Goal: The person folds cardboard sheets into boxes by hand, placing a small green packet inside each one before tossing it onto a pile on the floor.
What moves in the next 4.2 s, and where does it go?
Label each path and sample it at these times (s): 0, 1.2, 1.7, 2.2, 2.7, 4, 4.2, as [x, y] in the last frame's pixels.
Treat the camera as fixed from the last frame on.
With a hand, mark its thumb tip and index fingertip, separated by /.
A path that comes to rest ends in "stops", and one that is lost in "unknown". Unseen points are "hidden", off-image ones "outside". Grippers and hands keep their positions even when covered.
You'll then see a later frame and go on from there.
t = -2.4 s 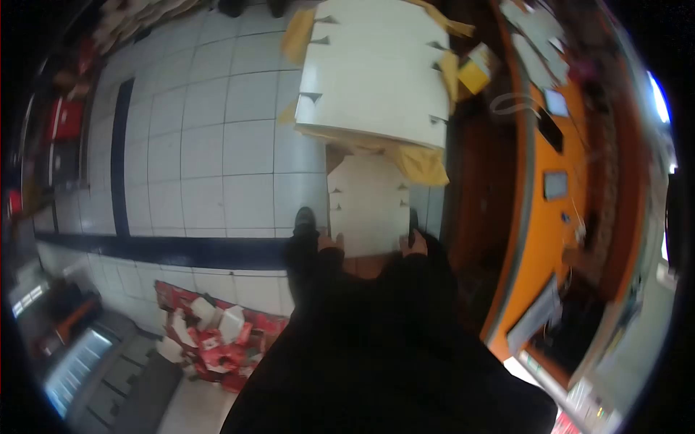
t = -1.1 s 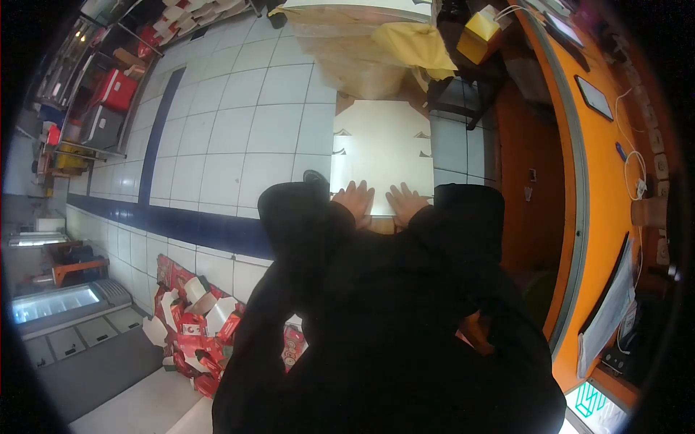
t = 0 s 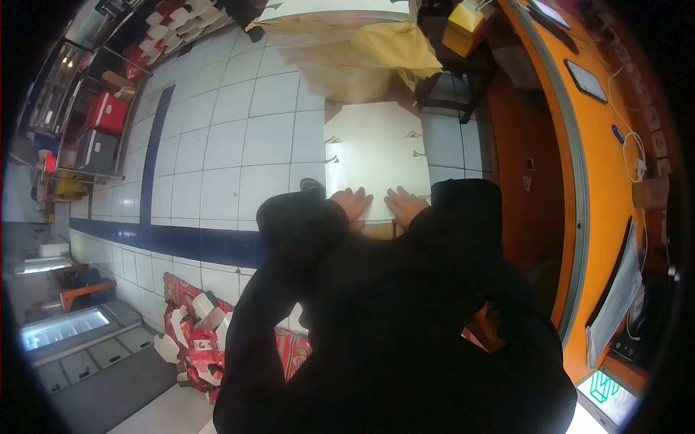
left hand: [361, 219]/[369, 193] [370, 200]/[365, 193] [371, 208]/[353, 189] [340, 203]/[336, 209] [349, 205]/[346, 208] [336, 212]/[314, 194] [340, 206]/[325, 185]
right hand: [396, 216]/[389, 194] [395, 199]/[397, 194] [399, 220]/[402, 200] [420, 195]/[419, 208] [416, 200]/[424, 199] [418, 179]/[421, 191] [418, 185]/[428, 184]

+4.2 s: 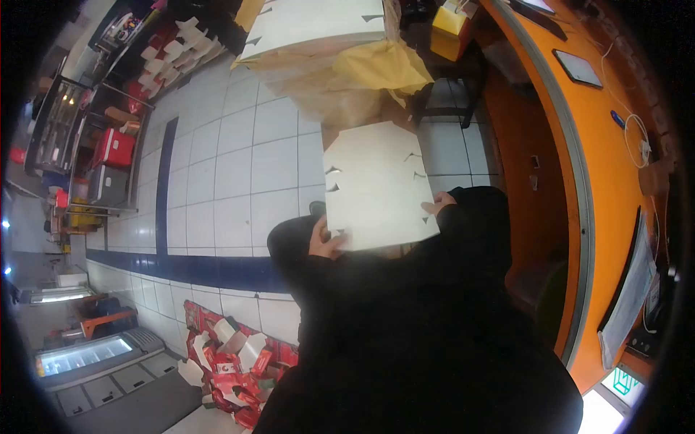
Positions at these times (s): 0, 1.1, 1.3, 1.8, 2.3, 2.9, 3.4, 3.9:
left hand: [344, 232]/[328, 212] [357, 204]/[351, 199] [360, 202]/[353, 203] [349, 204]/[333, 187] [334, 177]/[337, 178] [354, 182]/[343, 179] [346, 180]/[339, 176] [347, 182]/[328, 162]
right hand: [421, 202]/[432, 199] [416, 198]/[422, 191] [413, 195]/[416, 195] [420, 165]/[423, 172] [418, 166]/[418, 163] [410, 166]/[416, 166] [400, 157]/[414, 138] [370, 137]/[364, 118]

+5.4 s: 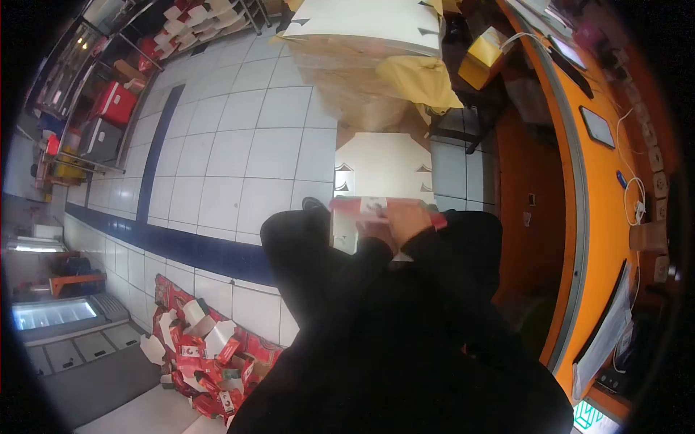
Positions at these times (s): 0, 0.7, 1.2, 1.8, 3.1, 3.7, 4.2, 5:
white cardboard box blank with red and green print: [375, 215] [384, 209] [384, 202] [387, 197] [387, 196] [386, 189] [388, 193] [390, 193]
left hand: [392, 238]/[384, 210] [385, 250]/[394, 228] [395, 256]/[390, 225] [355, 224]/[340, 211] [362, 233]/[360, 210] [408, 205]/[402, 209] [409, 210]/[407, 209] [347, 194]/[344, 188]
right hand: [388, 216]/[383, 210] [390, 178]/[390, 172] [406, 176]/[404, 155] [424, 225]/[441, 208] [419, 230]/[419, 215] [427, 237]/[425, 216] [419, 241]/[421, 232] [426, 225]/[428, 221]

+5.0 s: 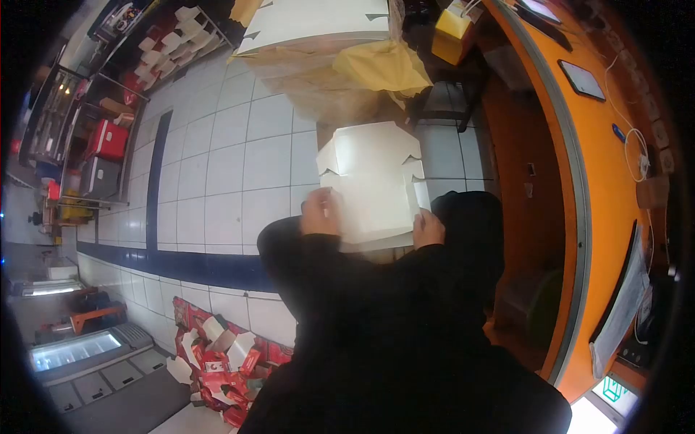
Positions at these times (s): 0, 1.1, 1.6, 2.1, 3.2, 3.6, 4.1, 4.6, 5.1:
white cardboard box blank with red and green print: [372, 187] [353, 187] [367, 187] [363, 186] [371, 199] [368, 196] [366, 196] [345, 202] [317, 204]
left hand: [327, 195]/[324, 188] [354, 201]/[354, 206] [375, 212]/[369, 213] [320, 198]/[334, 200] [343, 207]/[336, 207] [411, 202]/[396, 204] [393, 191]/[398, 196] [334, 216]/[313, 211] [327, 223]/[310, 214]
right hand: [417, 213]/[419, 208] [370, 267]/[370, 252] [382, 236]/[388, 236] [369, 234]/[370, 222] [395, 192]/[404, 177] [410, 176]/[416, 180] [403, 183]/[407, 185] [427, 185]/[427, 186] [420, 190]/[421, 189]

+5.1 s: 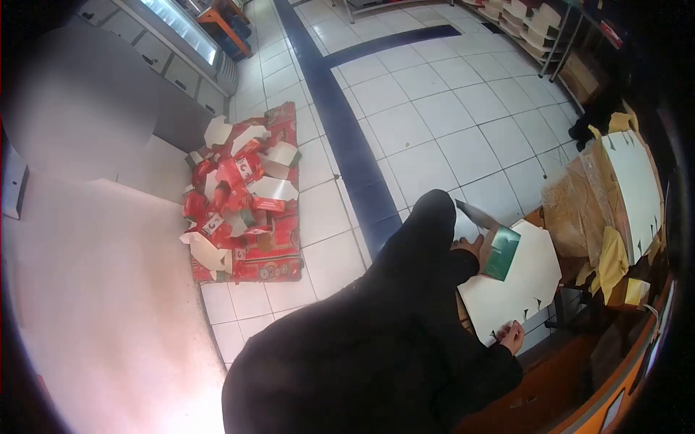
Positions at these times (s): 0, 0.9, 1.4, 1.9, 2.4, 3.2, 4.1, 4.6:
white cardboard box blank with red and green print: [519, 282] [519, 282] [547, 294] [551, 311] [558, 308] [561, 308] [558, 314] [547, 296]
left hand: [475, 254]/[478, 235] [320, 149]/[317, 149] [489, 246]/[487, 233] [494, 265]/[500, 245] [496, 278]/[505, 261] [514, 297]/[508, 296] [515, 260]/[517, 253] [509, 275]/[500, 275]
right hand: [517, 320]/[516, 319] [513, 323]/[515, 322] [505, 320]/[517, 326] [510, 326]/[520, 331] [515, 314]/[518, 317] [496, 335]/[501, 334] [507, 332]/[509, 331] [508, 330]/[512, 331]

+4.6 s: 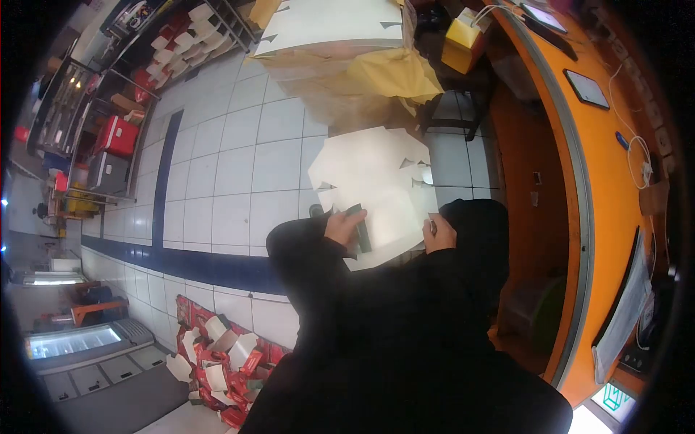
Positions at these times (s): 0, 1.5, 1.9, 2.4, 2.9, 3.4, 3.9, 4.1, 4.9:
white cardboard box blank with red and green print: [369, 197] [377, 192] [380, 196] [382, 201] [374, 201] [369, 213] [301, 205] [171, 353] hidden
white cardboard box blank with red and green print: hidden hidden [369, 144] [369, 144] [369, 144] [369, 144] [369, 144] [369, 144] [380, 195]
left hand: [360, 207]/[361, 213] [340, 200]/[340, 203] [353, 215]/[350, 217] [351, 213]/[344, 214] [413, 202]/[404, 207] [397, 201]/[394, 203] [255, 252]/[251, 252] [190, 363]/[193, 370] [350, 218]/[334, 207]
right hand: [426, 219]/[430, 213] [371, 237]/[376, 228] [368, 229]/[370, 223] [416, 184]/[424, 173] [413, 187]/[419, 190] [405, 211]/[411, 210] [427, 203]/[429, 208] [426, 203]/[429, 207] [431, 214]/[441, 207]

